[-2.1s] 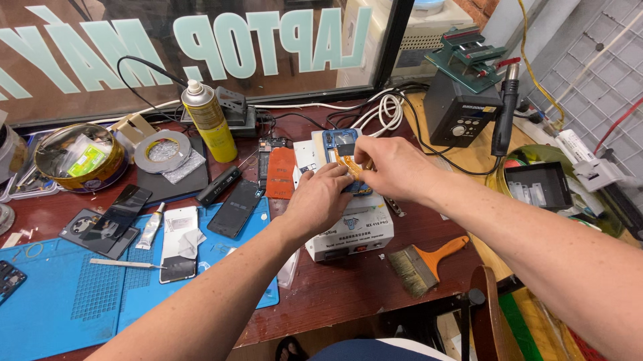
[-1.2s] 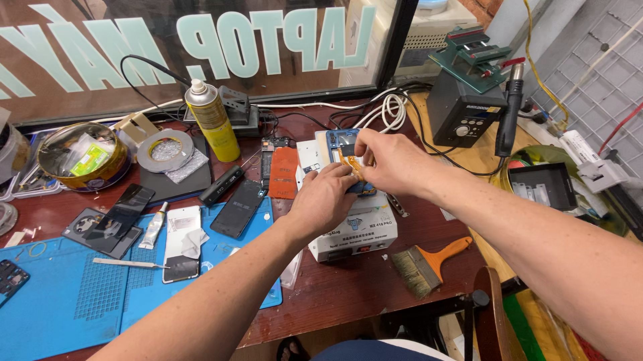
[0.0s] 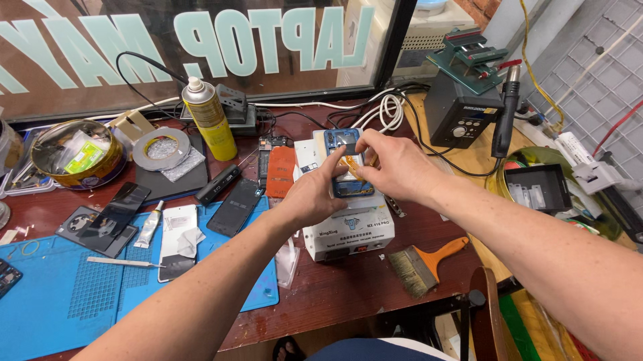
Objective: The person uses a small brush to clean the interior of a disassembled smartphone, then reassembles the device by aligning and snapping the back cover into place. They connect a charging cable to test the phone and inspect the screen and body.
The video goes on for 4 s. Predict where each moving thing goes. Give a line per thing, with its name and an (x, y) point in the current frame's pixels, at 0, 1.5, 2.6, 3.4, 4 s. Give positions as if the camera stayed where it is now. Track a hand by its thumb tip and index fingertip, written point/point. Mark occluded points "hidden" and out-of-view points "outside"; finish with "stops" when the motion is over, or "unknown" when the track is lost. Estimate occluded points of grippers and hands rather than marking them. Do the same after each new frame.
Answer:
gold precision screwdriver: (368, 158) (391, 166) (371, 134) (363, 139) (344, 164)
left hand: (345, 207)/(341, 143) (307, 164)/(307, 162) (310, 147)/(315, 142) (324, 160)/(328, 155) (314, 206)/(339, 166)
right hand: (360, 170)/(363, 152) (382, 162)/(386, 157) (365, 128)/(367, 121) (355, 137)/(355, 123) (341, 166)/(337, 156)

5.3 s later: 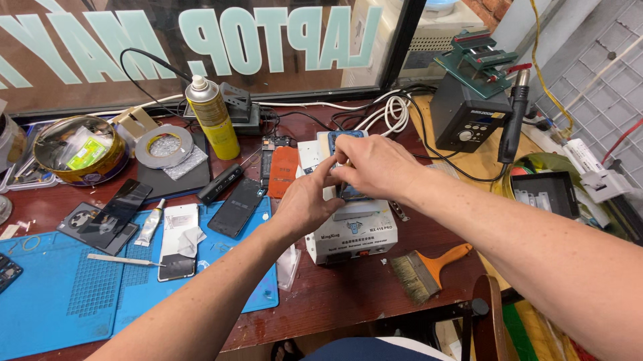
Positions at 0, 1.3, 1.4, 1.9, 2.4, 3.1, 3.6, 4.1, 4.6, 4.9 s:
gold precision screwdriver: (342, 166) (345, 167) (347, 165) (350, 167) (351, 173) (393, 145) (402, 144) (363, 116) (369, 119) (374, 121)
left hand: (341, 205)/(337, 151) (342, 204)/(339, 153) (343, 204)/(340, 152) (345, 203)/(340, 153) (347, 203)/(345, 162) (298, 164)/(298, 158) (298, 166)/(298, 167) (308, 134)/(311, 130) (323, 133)/(325, 130) (325, 136)/(329, 132)
right hand: (341, 172)/(348, 162) (341, 170)/(345, 158) (341, 170)/(349, 157) (346, 172)/(350, 158) (345, 177)/(346, 163) (388, 137)/(390, 136) (397, 135)/(401, 132) (360, 107)/(363, 100) (365, 109)/(369, 104) (368, 112)/(372, 106)

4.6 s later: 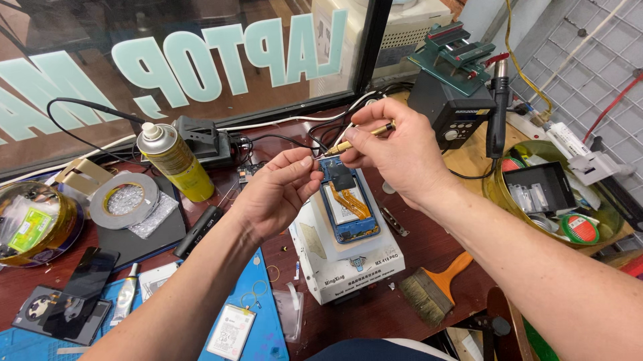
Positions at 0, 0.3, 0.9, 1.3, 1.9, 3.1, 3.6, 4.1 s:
gold precision screwdriver: (356, 140) (361, 141) (336, 123) (328, 129) (330, 135) (321, 139) stops
left hand: (305, 158)/(306, 153) (309, 161)/(311, 154) (300, 159)/(311, 121) (296, 179)/(310, 128) (301, 174)/(305, 131) (333, 183)/(318, 162) stops
right hand: (350, 131)/(353, 123) (354, 134)/(356, 125) (330, 128)/(328, 117) (326, 136)/(320, 127) (331, 143)/(322, 133) (319, 143)/(318, 132) (322, 140)/(323, 132) (314, 138)/(325, 127)

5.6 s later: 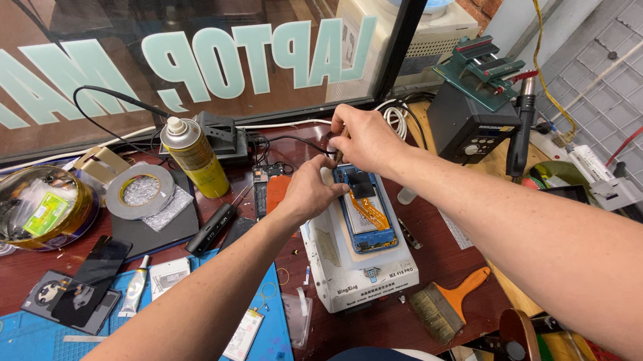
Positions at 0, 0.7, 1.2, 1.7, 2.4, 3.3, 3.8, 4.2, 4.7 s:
gold precision screwdriver: (342, 145) (377, 137) (406, 153) (397, 154) (379, 130) (375, 123) (357, 139) (354, 148) (353, 148)
left hand: (348, 189)/(333, 167) (306, 160)/(304, 151) (306, 195)/(308, 191) (312, 192)/(309, 194) (311, 145)/(316, 144) (344, 149)/(354, 121) (328, 172)/(355, 134) (333, 174)/(343, 149) (383, 224)/(360, 192)
right hand: (332, 141)/(338, 131) (372, 129)/(377, 122) (400, 142)/(404, 141) (394, 143)/(398, 142) (373, 114)/(375, 110) (371, 117)/(372, 108) (361, 139)/(359, 131) (353, 145)/(366, 137) (349, 142)/(355, 132)

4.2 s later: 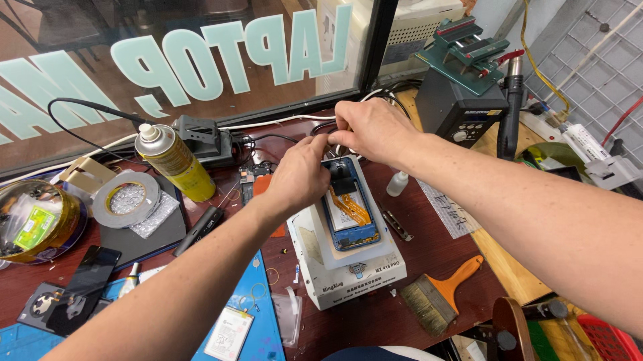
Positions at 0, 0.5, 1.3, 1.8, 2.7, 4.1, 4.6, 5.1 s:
blue smartphone with open back: (349, 204) (349, 204) (349, 204) (349, 204) (349, 204) (343, 200) (344, 198) (342, 192)
gold precision screwdriver: (340, 142) (337, 142) (341, 137) (339, 139) (339, 134) (380, 198) (377, 193) (380, 192)
left hand: (320, 170)/(328, 144) (372, 218)/(349, 186) (372, 218)/(347, 182) (367, 211)/(348, 186) (363, 211)/(348, 183) (315, 203)/(318, 206) (329, 197)/(323, 203) (330, 195)/(328, 206)
right hand: (338, 139)/(351, 130) (333, 137)/(339, 126) (340, 139)/(346, 129) (334, 135)/(345, 124) (335, 136)/(338, 123) (358, 204)/(365, 208) (351, 206)/(364, 204) (361, 196)/(364, 197)

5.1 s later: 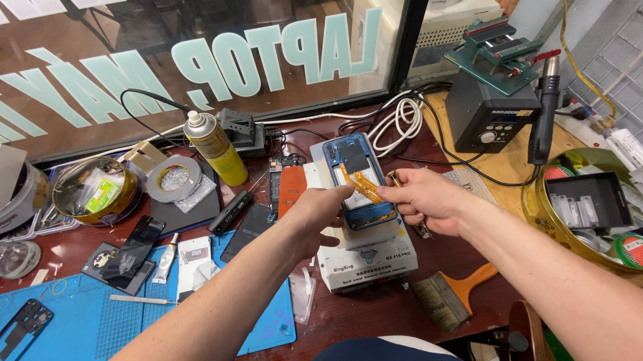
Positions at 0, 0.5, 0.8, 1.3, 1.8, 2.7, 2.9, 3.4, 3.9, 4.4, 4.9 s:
blue smartphone with open back: (359, 180) (360, 159) (288, 139) (199, 196) (124, 209) (15, 245) (27, 245) (84, 231) (144, 220) (198, 228) (216, 217)
gold precision screwdriver: (400, 188) (404, 179) (397, 175) (295, 206) hidden hidden hidden (285, 246) stops
thin pry card: hidden hidden hidden hidden hidden (0, 206) (16, 190) (111, 186) (176, 187) (272, 161) (252, 190)
left hand: (350, 187)/(348, 199) (352, 159)/(359, 160) (283, 148)/(290, 141) (191, 199)/(210, 189) (115, 207)/(152, 202) outside/(59, 219) outside/(65, 206) (99, 229)/(79, 206) (164, 230)/(136, 205) (196, 216)/(224, 227) (224, 203)/(239, 221)
right hand: (381, 191)/(384, 192) (385, 174)/(383, 175) (384, 147)/(376, 154) (287, 206)/(286, 207) (310, 215)/(319, 205) outside/(6, 191) (12, 186)/(23, 190) (111, 184)/(114, 192) (175, 184)/(178, 189) (279, 161)/(275, 150) (267, 179)/(262, 170)

